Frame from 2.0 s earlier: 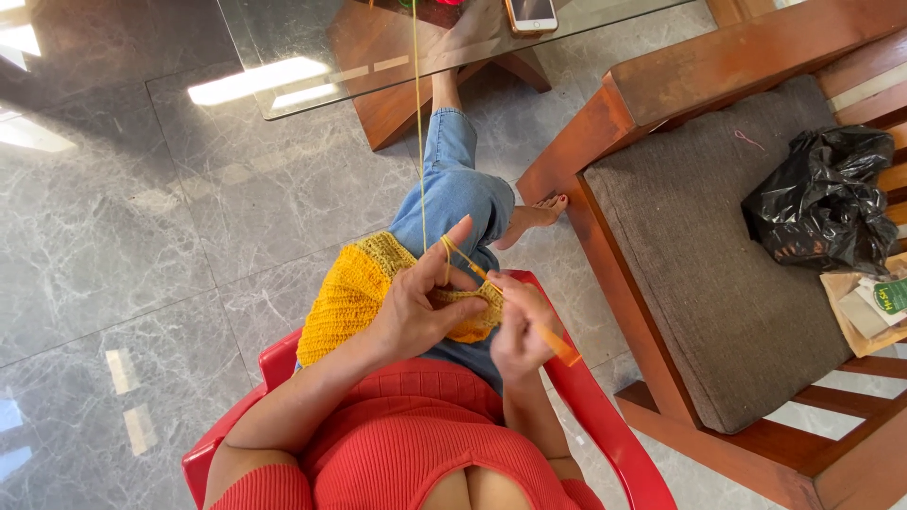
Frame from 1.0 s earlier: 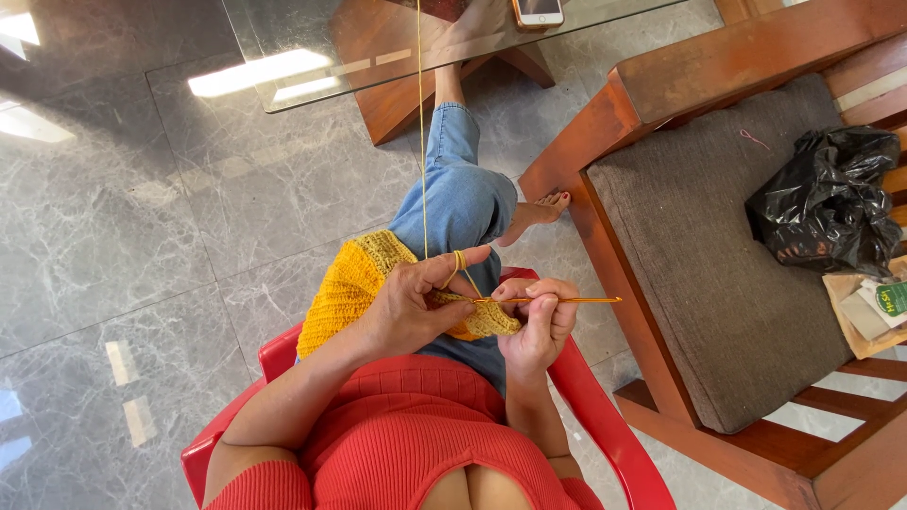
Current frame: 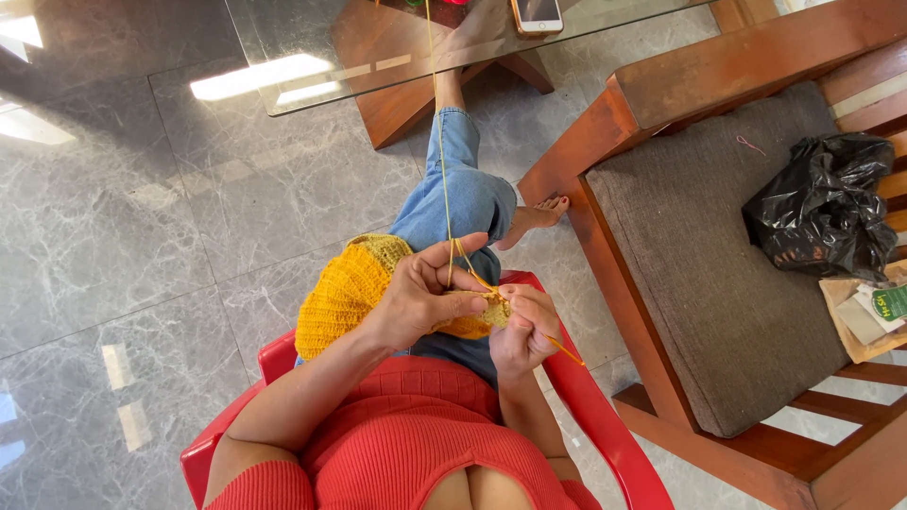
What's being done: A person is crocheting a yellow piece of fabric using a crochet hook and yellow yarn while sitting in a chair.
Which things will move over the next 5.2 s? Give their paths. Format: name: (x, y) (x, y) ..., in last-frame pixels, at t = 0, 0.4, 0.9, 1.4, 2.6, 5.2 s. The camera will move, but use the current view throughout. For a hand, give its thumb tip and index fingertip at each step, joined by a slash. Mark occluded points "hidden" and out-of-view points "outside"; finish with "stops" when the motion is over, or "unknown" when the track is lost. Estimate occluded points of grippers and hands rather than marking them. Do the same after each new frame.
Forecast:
orange crochet hook: (536, 327) (553, 326) (517, 303) (530, 306) (532, 312) (490, 220)
yellow crocheted fabric: (368, 297) (369, 298) (370, 297) (380, 286) (370, 295) (305, 247)
yellow yarn strand: (442, 156) (431, 156) (436, 156) (445, 165) (450, 155) (356, 83)
left hand: (487, 308)/(484, 237) (475, 296)/(486, 255) (486, 299)/(492, 258) (464, 371)/(496, 253) (496, 314)/(484, 235) (444, 208)/(451, 187)
right hand: (528, 319)/(516, 303) (558, 321)/(542, 319) (514, 297)/(503, 294) (545, 301)/(525, 303) (521, 305)/(511, 294) outside/(680, 481)

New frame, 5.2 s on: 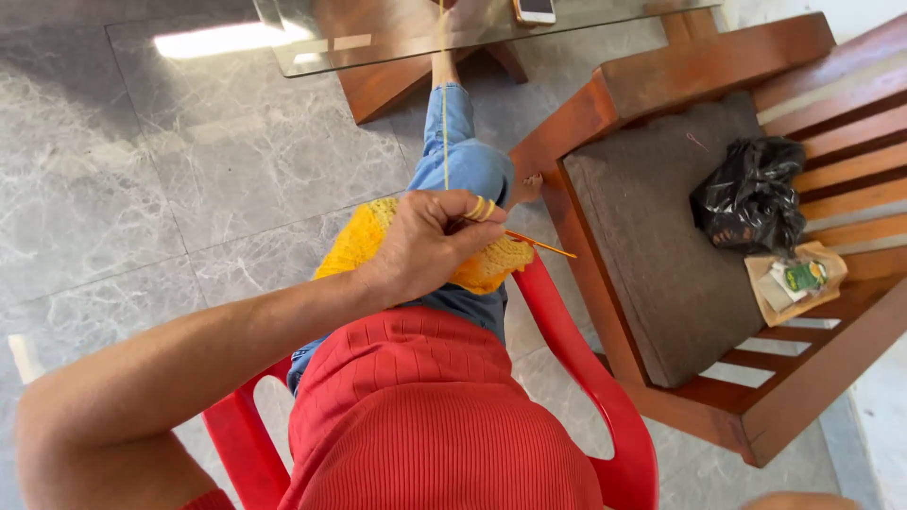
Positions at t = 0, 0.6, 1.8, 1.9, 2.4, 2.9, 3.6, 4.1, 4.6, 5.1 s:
orange crochet hook: (533, 242) (532, 254) (561, 326) (570, 329) (568, 350) (559, 334) (564, 348) (565, 345) (539, 322) (576, 350)
yellow crocheted fabric: (380, 248) (404, 303) (410, 295) (411, 297) (412, 297) (411, 297) (410, 297) (414, 296) (412, 297) (464, 317)
yellow yarn strand: (445, 127) (466, 132) (487, 178) (485, 181) (480, 185) (488, 183) (487, 185) (487, 187) (491, 188) (461, 159)
left hand: (498, 229)/(504, 214) (490, 256)/(492, 228) (518, 313)/(510, 250) (519, 316)/(512, 254) (508, 315)/(524, 281) (515, 314)/(506, 246) (500, 313)/(518, 277) (502, 313)/(531, 287) (519, 321)/(528, 275) (493, 314)/(470, 314)
right hand: outside/(659, 482) (509, 254)/(502, 235) (571, 333)/(553, 324) (578, 333)/(560, 327) (571, 350)/(558, 344) (567, 336)/(553, 331) (565, 336)/(558, 340) (569, 332)/(562, 336) (551, 321)/(534, 319) (589, 344)/(572, 348)

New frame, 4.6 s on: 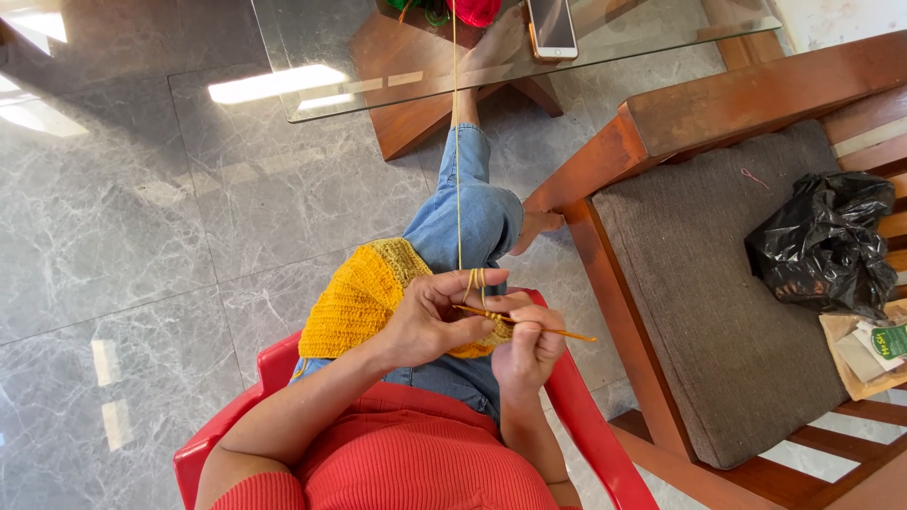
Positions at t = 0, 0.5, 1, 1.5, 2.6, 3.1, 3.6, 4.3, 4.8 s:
orange crochet hook: (524, 323) (564, 359) (564, 366) (548, 329) (574, 348) (566, 364) (572, 357) (549, 333) (559, 335)
yellow crocheted fabric: (374, 300) (428, 324) (390, 301) stops
yellow yarn strand: (458, 170) (411, 139) (470, 146) (450, 149) (451, 150) (456, 163) (463, 156) (454, 158) (448, 156)
left hand: (496, 325)/(507, 271) (458, 321)/(434, 321) (522, 353)/(480, 231) (512, 339)/(475, 223) (501, 339)/(478, 222) (486, 337)/(505, 245) (492, 341)/(487, 224) (512, 329)/(495, 231) (503, 330)/(500, 244)
right hand: (537, 323)/(520, 319) (579, 352)/(559, 356) (560, 362)/(559, 357) (566, 337)/(545, 327) (587, 350)/(568, 341) (577, 372)/(560, 357) (583, 358)/(565, 349) (556, 334)/(546, 331) (576, 347)/(569, 343)

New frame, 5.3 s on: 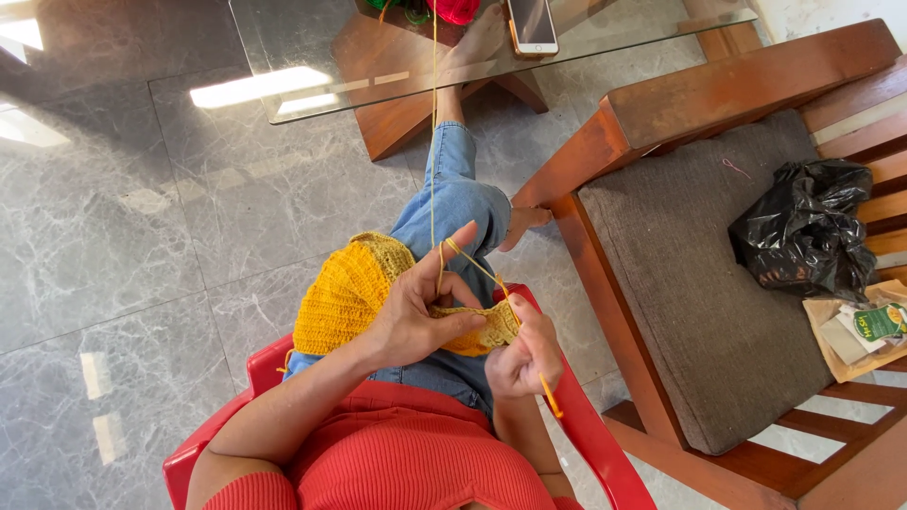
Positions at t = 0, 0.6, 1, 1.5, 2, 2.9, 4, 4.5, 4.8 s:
orange crochet hook: (531, 354) (515, 316) (530, 301) (554, 315) (530, 344) (556, 329) (548, 332) (526, 358) (528, 327)
left hand: (489, 321)/(473, 225) (483, 307)/(459, 218) (490, 321)/(484, 240) (471, 315)/(488, 255) (471, 300)/(489, 256) (474, 312)/(483, 255) (492, 381)/(443, 219) (508, 343)/(458, 217) (500, 357)/(462, 217)
right hand: (531, 336)/(525, 330) (504, 307)/(503, 300) (560, 303)/(541, 294) (572, 316)/(554, 313) (524, 337)/(517, 330) (567, 327)/(556, 329) (563, 327)/(545, 331) (517, 354)/(526, 351) (560, 330)/(536, 323)

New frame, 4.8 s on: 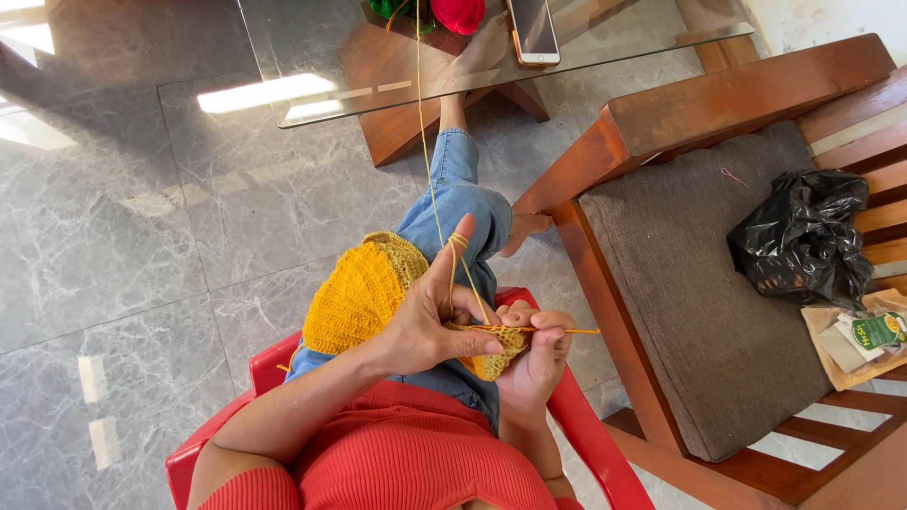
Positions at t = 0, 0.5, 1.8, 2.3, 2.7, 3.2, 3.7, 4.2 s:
orange crochet hook: (530, 330) (554, 326) (548, 323) (535, 318) (527, 331) (550, 318) (541, 332) (525, 341)
left hand: (504, 358)/(467, 220) (500, 353)/(466, 220) (476, 363)/(514, 270) (499, 313)/(474, 224) (495, 329)/(478, 235) (482, 331)/(490, 249) (470, 319)/(492, 252) (493, 325)/(478, 233)
right hand: (562, 333)/(538, 326) (580, 328)/(557, 325) (571, 322)/(551, 322) (540, 317)/(525, 310) (527, 329)/(528, 316) (569, 321)/(548, 316) (549, 326)/(536, 328) (521, 346)/(514, 326)

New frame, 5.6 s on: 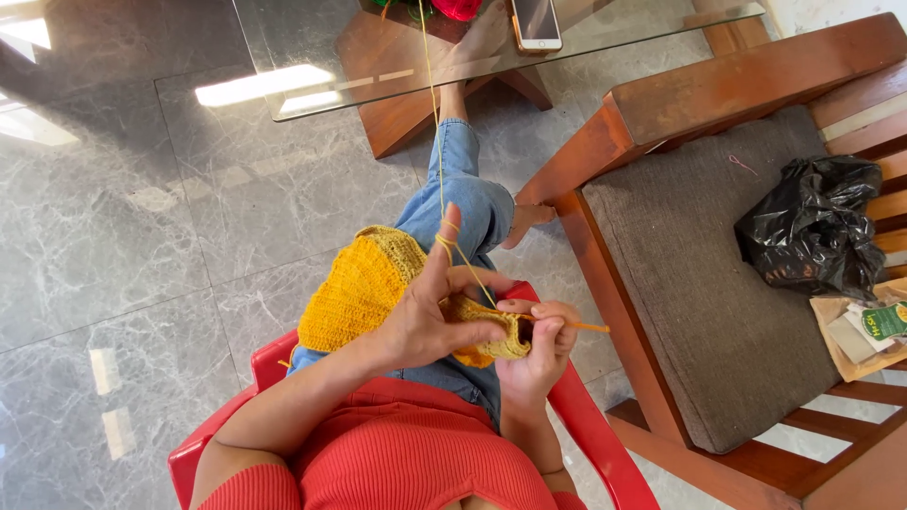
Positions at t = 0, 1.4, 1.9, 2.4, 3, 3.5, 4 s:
orange crochet hook: (547, 320) (555, 323) (507, 316) (548, 326) (553, 335) (545, 313) (546, 322)
yellow yarn strand: (439, 149) (431, 157) (430, 153) (419, 155) (425, 157) stops
left hand: (501, 337)/(447, 211) (486, 327)/(483, 227) (497, 319)/(460, 224) (482, 313)/(461, 222) (471, 338)/(484, 236) (476, 326)/(490, 256) (468, 333)/(492, 268)
right hand: (563, 319)/(544, 316) (573, 324)/(555, 324) (499, 324)/(499, 307) (557, 328)/(540, 319) (567, 338)/(549, 332) (562, 310)/(543, 312) (566, 322)/(544, 319)

